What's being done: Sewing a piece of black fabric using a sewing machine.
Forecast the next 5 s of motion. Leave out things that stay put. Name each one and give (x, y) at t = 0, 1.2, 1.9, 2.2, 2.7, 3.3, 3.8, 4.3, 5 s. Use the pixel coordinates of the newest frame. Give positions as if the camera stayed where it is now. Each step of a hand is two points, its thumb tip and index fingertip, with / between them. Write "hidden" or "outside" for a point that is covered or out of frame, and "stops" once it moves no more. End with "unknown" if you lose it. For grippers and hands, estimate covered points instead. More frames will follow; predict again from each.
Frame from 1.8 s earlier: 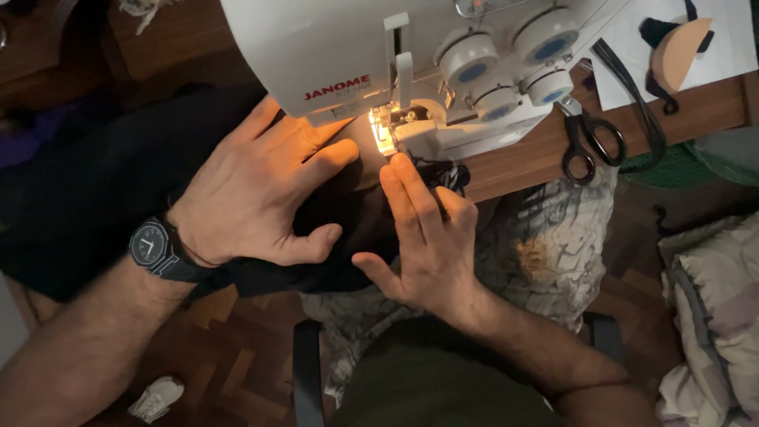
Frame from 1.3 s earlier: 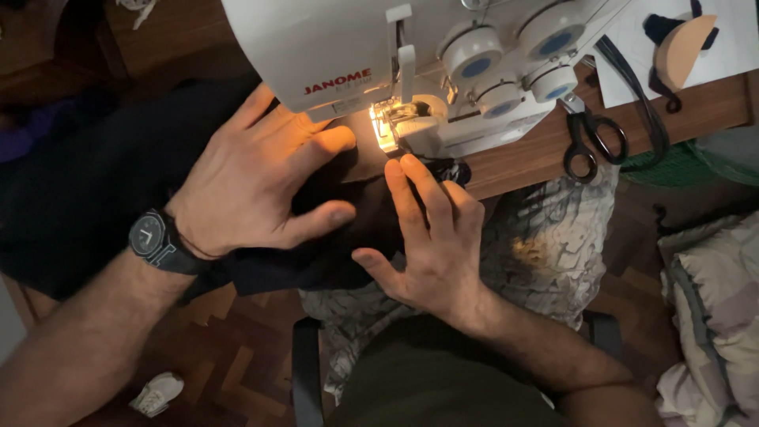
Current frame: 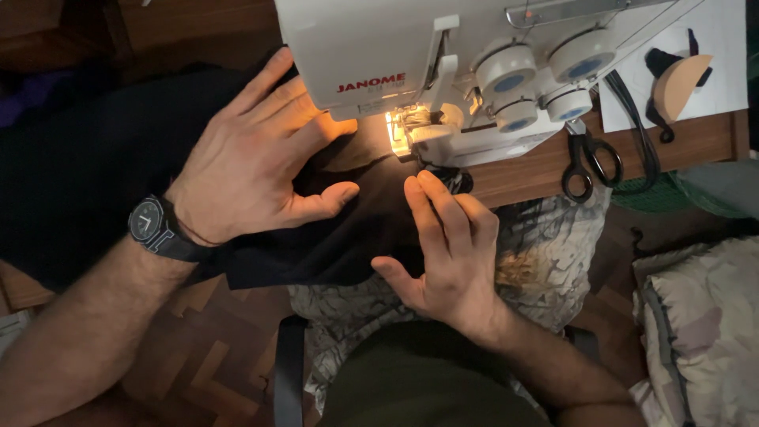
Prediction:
black fabric garment: (160, 172) (156, 178) (163, 178) (212, 166) (225, 172) (240, 187) (244, 182) (249, 152) (217, 142)
left hand: (354, 191)/(340, 126) (350, 190)/(339, 121) (345, 180)/(318, 116) (328, 265)/(300, 229) (297, 242)/(285, 216) (148, 153)/(145, 140) (146, 141)/(131, 107) (290, 241)/(265, 219) (342, 258)/(304, 202)
right hand: (372, 258)/(414, 187) (375, 250)/(414, 178) (450, 217)/(442, 198) (394, 222)/(384, 213) (387, 232)/(374, 226) (401, 250)/(392, 245) (409, 249)/(397, 250) (409, 238)/(393, 239) (375, 207)/(371, 209)

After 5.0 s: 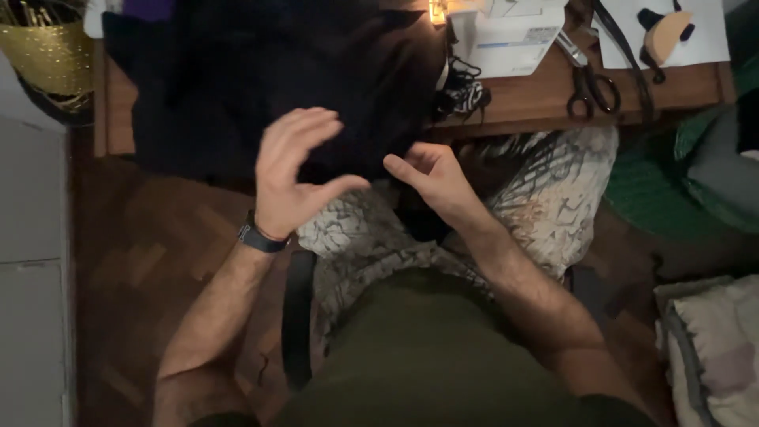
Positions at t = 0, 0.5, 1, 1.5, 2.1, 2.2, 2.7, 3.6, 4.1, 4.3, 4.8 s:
black fabric garment: (273, 83) (298, 100) (288, 129) (277, 128) (284, 119) (291, 113) (284, 132) (278, 136) (280, 152) (281, 146) (287, 142)
left hand: (363, 180)/(336, 122) (279, 100)/(273, 96) (249, 99)/(247, 82) (396, 218)/(397, 205) (423, 217)/(425, 198) (433, 228)/(436, 212) (372, 180)/(361, 166) (414, 187)/(427, 164) (397, 158)/(415, 145) (406, 155)/(411, 149) (413, 168)/(422, 162)
right hand: (393, 157)/(389, 161) (423, 112)/(431, 128) (431, 138)/(435, 154) (429, 175)/(414, 168) (437, 186)/(425, 194) (439, 180)/(427, 188) (419, 233)/(429, 244) (446, 145)/(454, 137) (442, 162)/(440, 164) (439, 161)/(432, 172) (429, 171)/(418, 171)

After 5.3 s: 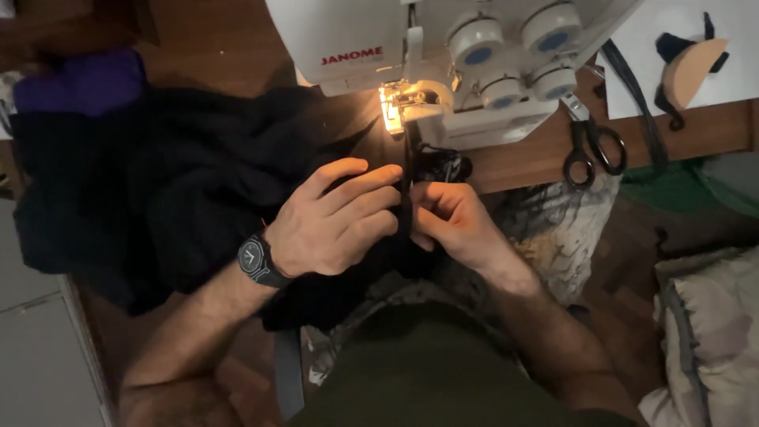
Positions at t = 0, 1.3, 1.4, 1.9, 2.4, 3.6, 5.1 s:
black fabric garment: (219, 190) (207, 187) (207, 187) (197, 183) (191, 182) (194, 182) (255, 181)
left hand: (380, 219)/(386, 213) (382, 229)/(386, 220) (381, 229)/(388, 221) (377, 198)/(376, 162) (364, 183)/(380, 151) (365, 173)/(377, 121) (233, 173)/(232, 175)
right hand: (411, 209)/(405, 215) (439, 199)/(420, 188) (435, 204)/(407, 185) (436, 209)/(409, 182) (434, 205)/(407, 180) (433, 211)/(413, 160) (384, 208)/(391, 209)

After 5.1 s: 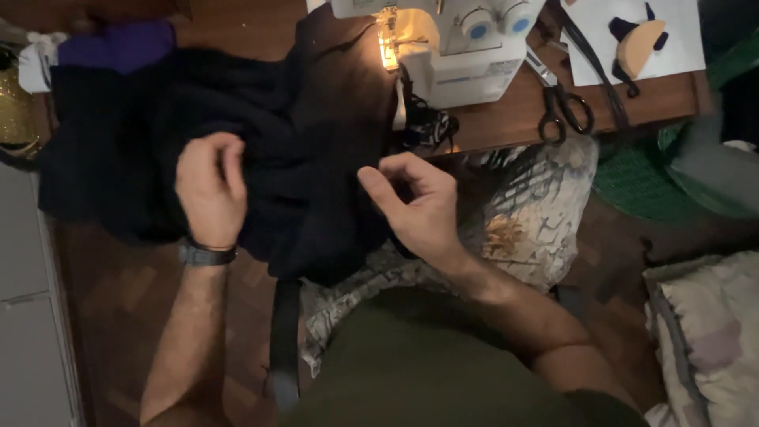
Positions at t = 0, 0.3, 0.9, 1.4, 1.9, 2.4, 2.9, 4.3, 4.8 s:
black fabric garment: (255, 148) (238, 135) (220, 150) (230, 149) (236, 151) (228, 139) (248, 166) (223, 179) (217, 179)
left hand: (236, 147)/(235, 149) (294, 169)/(271, 158) (352, 200)/(314, 170) (273, 179)/(246, 159) (257, 181)/(240, 174) (255, 165)/(228, 163) (236, 143)/(232, 150) (376, 160)/(377, 148) (368, 169)/(375, 158)
right hand: (371, 170)/(378, 172) (379, 171)/(380, 172) (398, 185)/(387, 181) (393, 183)/(400, 163) (386, 171)/(386, 182) (394, 182)/(389, 197) (398, 200)/(399, 218) (394, 201)/(390, 210) (387, 181)/(384, 189)

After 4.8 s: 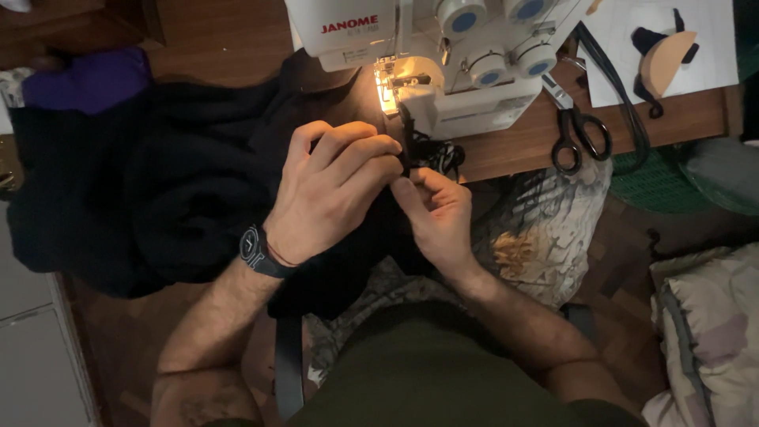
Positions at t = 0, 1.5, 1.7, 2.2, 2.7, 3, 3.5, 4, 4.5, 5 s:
black fabric garment: (225, 178) (217, 181) (217, 182) (217, 179) (216, 175) (217, 169) (248, 145) (220, 187) (205, 197) (206, 188)
left hand: (384, 174)/(393, 163) (389, 191)/(397, 148) (390, 191)/(398, 148) (390, 184)/(395, 137) (379, 170)/(393, 124) (371, 173)/(380, 123) (300, 193)/(256, 156) (192, 180)/(178, 165) (380, 268)/(373, 257) (386, 273)/(382, 278)
right hand: (401, 183)/(396, 191) (406, 187)/(397, 205) (406, 186)/(396, 204) (403, 186)/(396, 201) (390, 189)/(385, 190) (397, 192)/(393, 193) (402, 191)/(392, 187) (399, 205)/(392, 200) (406, 194)/(404, 194) (410, 184)/(402, 174)

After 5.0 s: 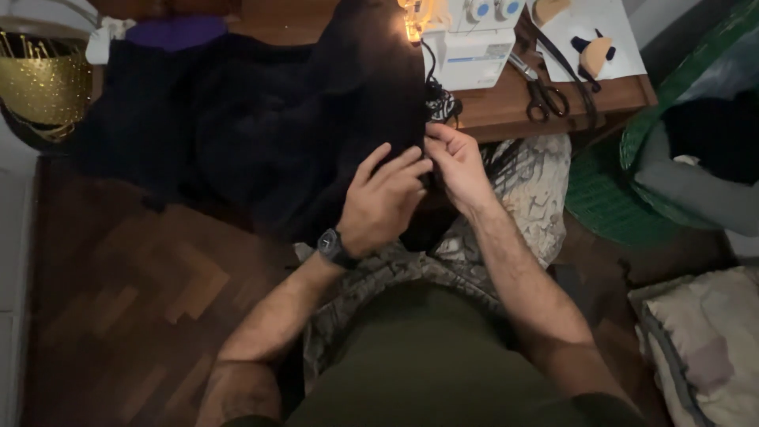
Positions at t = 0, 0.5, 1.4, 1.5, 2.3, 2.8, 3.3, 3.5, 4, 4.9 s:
black fabric garment: (273, 125) (274, 117) (278, 70) (275, 66) (288, 58) (296, 58) (280, 68) (299, 61) (292, 70) (270, 52)
left hand: (415, 186)/(414, 181) (426, 192)/(424, 180) (344, 77)/(340, 73) (354, 82)/(347, 77) (405, 58)/(406, 52) (401, 55)/(416, 40) (400, 56)/(411, 35) (403, 92)/(412, 56) (409, 112)/(418, 67) (388, 59)/(406, 28)
right hand: (424, 141)/(418, 134) (422, 118)/(417, 128) (421, 118)/(421, 128) (420, 121)/(418, 132) (420, 132)/(415, 138) (419, 131)/(414, 137) (419, 130)/(415, 137) (418, 130)/(416, 140) (427, 95)/(418, 97) (417, 83)/(413, 105)

